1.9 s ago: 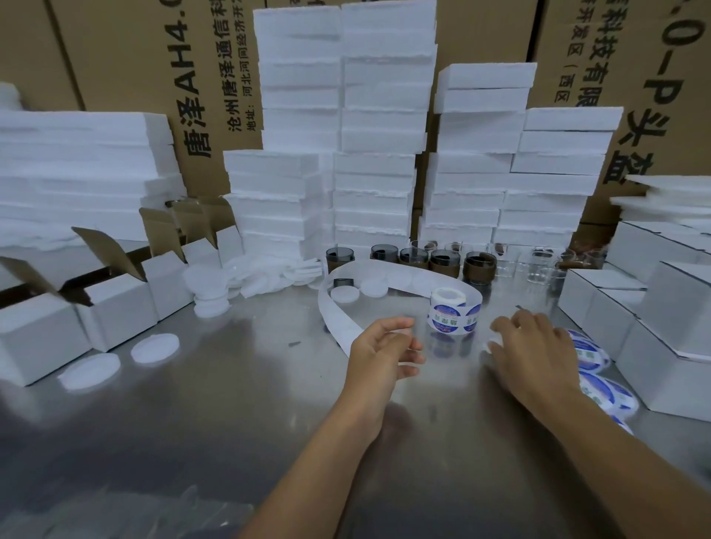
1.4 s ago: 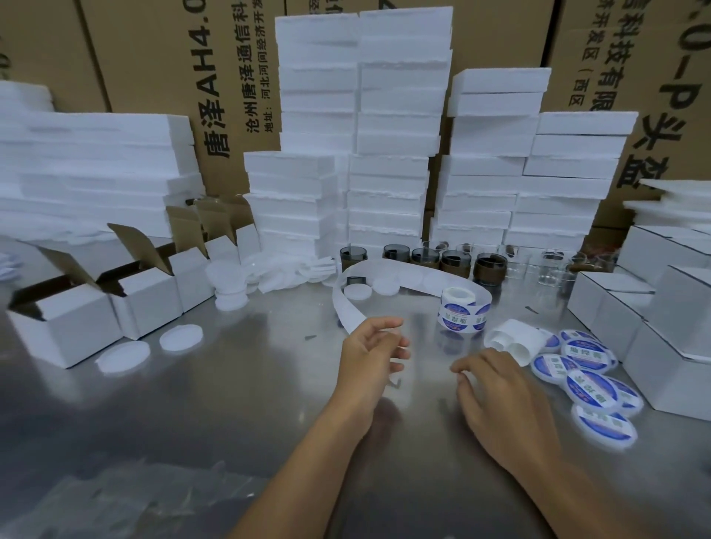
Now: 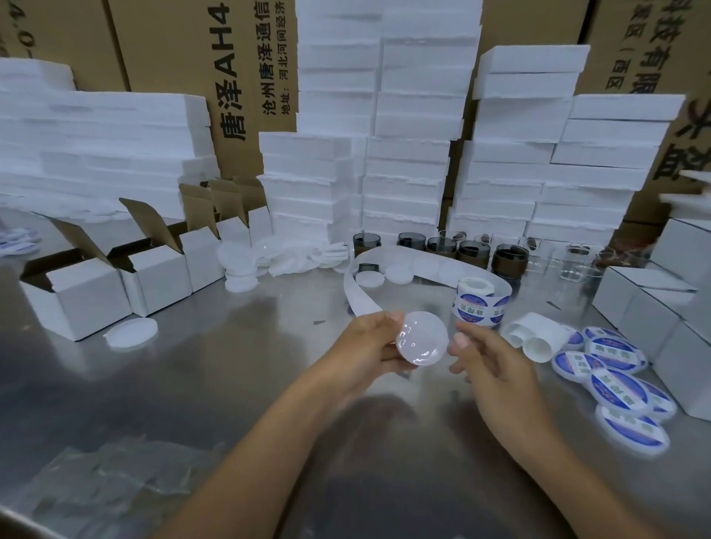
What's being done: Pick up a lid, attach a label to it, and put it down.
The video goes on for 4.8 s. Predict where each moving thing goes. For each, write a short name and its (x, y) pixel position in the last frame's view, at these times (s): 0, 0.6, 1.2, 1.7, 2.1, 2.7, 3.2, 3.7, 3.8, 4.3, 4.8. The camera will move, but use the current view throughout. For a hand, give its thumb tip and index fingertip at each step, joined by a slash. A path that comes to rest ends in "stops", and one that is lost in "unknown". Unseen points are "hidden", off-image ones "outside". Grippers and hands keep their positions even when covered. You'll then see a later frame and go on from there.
round white plastic lid: (422, 338) (340, 303) (346, 319) (418, 361) (418, 356) (424, 363) (413, 362) (428, 374) (423, 362) (442, 375) (439, 370)
label roll with trailing backing strip: (402, 261) (409, 263) (399, 304) (439, 311) (446, 311) (443, 314) (445, 317) (453, 321) (441, 317) (433, 308) (433, 308)
round blue and white label: hidden hidden (425, 342) (457, 354) (437, 380) (444, 373) (436, 378) (482, 304) (484, 306) (488, 307) (434, 356)
left hand: (399, 311)/(417, 320) (355, 284)/(358, 273) (357, 299)/(367, 290) (437, 330)/(428, 332) (437, 348)/(433, 333) (443, 336)/(443, 334) (429, 338)/(431, 340) (449, 354)/(443, 360) (443, 350)/(433, 355) (430, 314)/(450, 343) (395, 308)/(453, 328)
right hand: (454, 336)/(448, 321) (401, 308)/(393, 309) (445, 328)/(433, 341) (475, 352)/(481, 337) (447, 367)/(460, 364) (446, 362)/(455, 352) (451, 369)/(452, 370) (503, 317)/(489, 312) (485, 325)/(483, 307) (493, 323)/(490, 307) (444, 348)/(445, 349)

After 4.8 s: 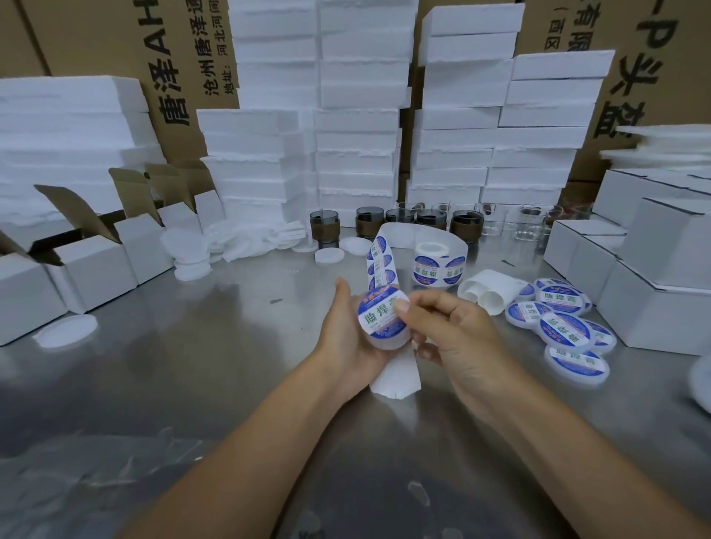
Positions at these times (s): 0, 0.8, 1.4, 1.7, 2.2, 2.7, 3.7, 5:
round white plastic lid: (386, 323) (392, 326) (395, 329) (399, 331) (403, 325) (411, 308) (423, 307) (571, 311)
round blue and white label: (382, 312) (391, 324) (395, 328) (399, 331) (403, 325) (411, 308) (423, 307) (571, 311)
left hand: (347, 274)/(405, 288) (351, 275)/(405, 297) (359, 274)/(412, 300) (403, 292)/(425, 300) (404, 292)/(428, 285) (413, 295)/(421, 299) (416, 300)/(421, 302) (398, 304)/(410, 296)
right hand: (391, 303)/(393, 304) (397, 313)/(405, 318) (403, 320)/(410, 323) (400, 312)/(417, 322) (408, 300)/(404, 316) (420, 294)/(418, 293) (437, 294)/(438, 293) (577, 302)/(567, 307)

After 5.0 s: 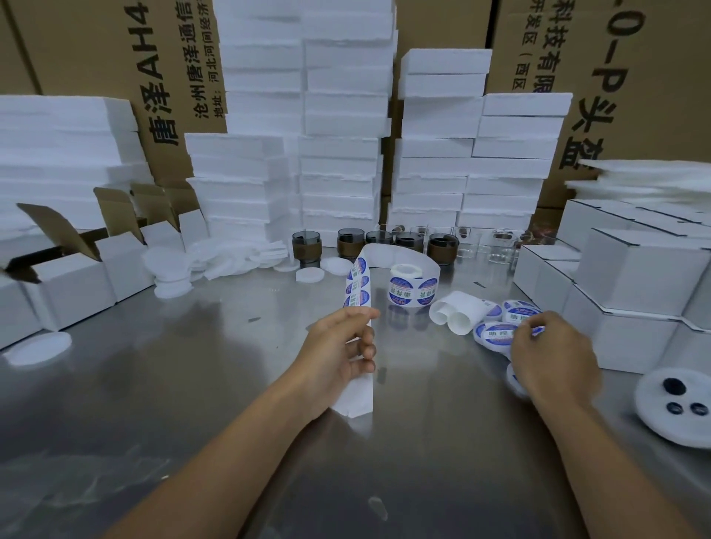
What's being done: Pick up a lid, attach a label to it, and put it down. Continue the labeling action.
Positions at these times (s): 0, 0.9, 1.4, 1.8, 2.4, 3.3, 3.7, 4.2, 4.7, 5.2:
round white plastic lid: (533, 331) (459, 348) stops
round white plastic lid: (310, 275) (310, 275) (314, 275) (301, 272) (308, 318) (333, 328) (336, 321) (333, 325) (326, 319) (330, 314)
label roll with trailing backing strip: (358, 289) (358, 289) (358, 289) (358, 289) (347, 294) (364, 285) (363, 277) (352, 275) (357, 283) (344, 274)
round blue and white label: (533, 331) (459, 347) stops
round blue and white label: hidden (351, 342) (351, 342) (351, 342) (339, 346) (364, 329) (364, 328) (362, 328) (394, 320) (374, 301)
round blue and white label: hidden (353, 314) (353, 314) (353, 314) (347, 315) (366, 294) (368, 291) (362, 291) (364, 299) hidden
left hand: (369, 324)/(380, 316) (290, 261)/(294, 264) (325, 277)/(299, 267) (310, 275)/(303, 260) (320, 315)/(318, 294) (358, 314)/(364, 307) (362, 307)/(376, 309) (358, 306)/(362, 309) (355, 310)/(351, 312) (311, 272)/(346, 288)
right hand: (536, 323)/(529, 328) (382, 346)/(379, 344) (384, 350)/(381, 348) (386, 348)/(382, 344) (339, 343)/(353, 305) (371, 323)/(372, 300) (369, 326)/(376, 300) (371, 331)/(376, 319) (416, 290)/(401, 314) (395, 291)/(383, 293)

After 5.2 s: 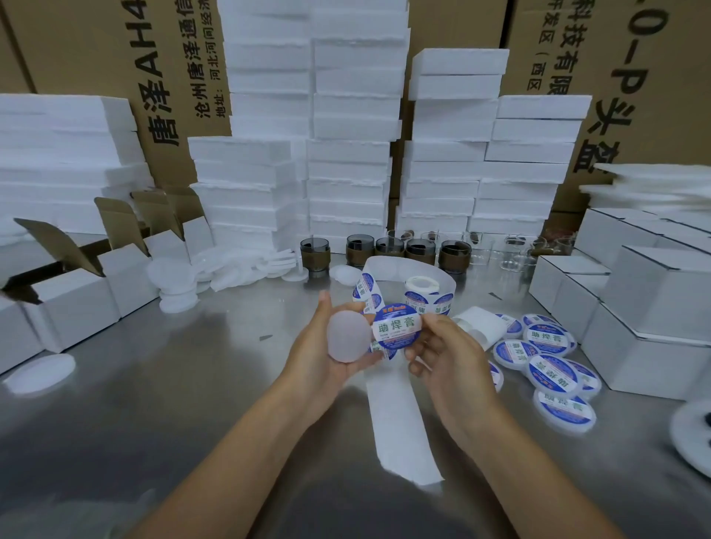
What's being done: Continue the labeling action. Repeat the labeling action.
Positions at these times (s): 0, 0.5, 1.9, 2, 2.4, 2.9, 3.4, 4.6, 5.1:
round white plastic lid: (348, 336) (370, 345) (384, 358) (384, 356) (383, 353) (386, 348) (395, 334) (417, 321) (529, 340)
round blue and white label: (397, 326) (370, 347) (384, 358) (384, 356) (383, 353) (386, 348) (395, 334) (417, 321) (529, 340)
left hand: (328, 292)/(364, 308) (332, 296)/(389, 316) (390, 324)/(411, 331) (391, 338)/(408, 328) (388, 334)/(406, 324) (389, 327)/(407, 325) (403, 340)/(405, 322) (386, 325)/(385, 308) (352, 327)/(362, 320)
right hand: (419, 315)/(406, 318) (375, 340)/(381, 341) (385, 344)/(392, 351) (387, 342)/(393, 350) (386, 339)/(405, 347) (397, 328)/(387, 333) (408, 321)/(409, 321) (427, 322)/(428, 299) (539, 343)/(548, 333)

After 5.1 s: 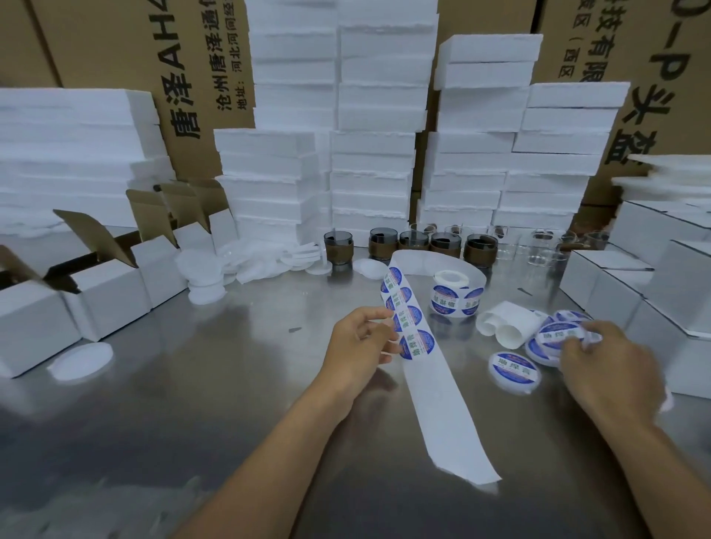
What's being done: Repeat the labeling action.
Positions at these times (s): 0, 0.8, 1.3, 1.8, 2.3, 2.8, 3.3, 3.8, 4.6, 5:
round white plastic lid: (207, 295) (224, 296) (233, 297) (404, 318) (404, 338) (377, 336) (371, 351) (372, 346) (361, 345) (349, 331)
label roll with trailing backing strip: (407, 313) (407, 313) (407, 313) (407, 313) (407, 313) (407, 313) (407, 314) (402, 311) (392, 308) (385, 311)
round blue and white label: (416, 345) (416, 345) (416, 345) (416, 345) (416, 345) (416, 345) (409, 327) (408, 342) (400, 350) (448, 317)
left hand: (385, 321)/(395, 314) (220, 284)/(190, 292) (246, 290)/(213, 300) (422, 348)/(405, 295) (416, 324)/(420, 309) (376, 307)/(396, 309) (387, 314)/(402, 318) (392, 325)/(401, 321) (383, 321)/(386, 326) (378, 315)/(369, 323)
right hand: (578, 340)/(587, 330) (487, 343)/(494, 325) (497, 346)/(503, 332) (462, 339)/(453, 328) (417, 333)/(416, 322) (420, 340)/(437, 311) (416, 336)/(426, 295) (408, 350)/(415, 316) (413, 357)/(409, 347) (449, 312)/(439, 323)

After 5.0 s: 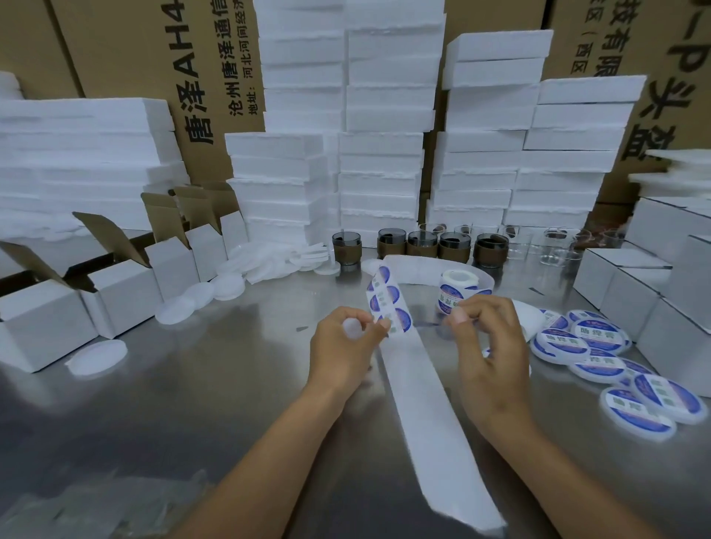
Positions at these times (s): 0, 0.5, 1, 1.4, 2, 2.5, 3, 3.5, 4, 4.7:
round white plastic lid: (353, 329) (381, 338) (395, 343) (397, 346) (401, 349) (412, 342) (408, 343) (419, 331) (425, 322) (417, 323)
round blue and white label: (453, 315) (404, 328) (396, 343) (397, 345) (401, 348) (412, 342) (408, 343) (420, 331) (425, 322) (417, 323)
left hand: (384, 313)/(375, 322) (341, 288)/(397, 304) (352, 292)/(406, 316) (359, 295)/(411, 319) (366, 295)/(417, 325) (413, 329)/(426, 313) (412, 320)/(424, 312) (418, 324)/(418, 310) (426, 335)/(418, 305) (423, 331)/(417, 306)
right hand: (454, 309)/(444, 320) (420, 320)/(418, 323) (397, 335)/(405, 330) (397, 336)/(407, 334) (402, 337)/(412, 336) (419, 330)/(426, 329) (421, 323)/(439, 343) (435, 316)/(427, 329) (434, 318)/(437, 316) (427, 323)/(436, 316)

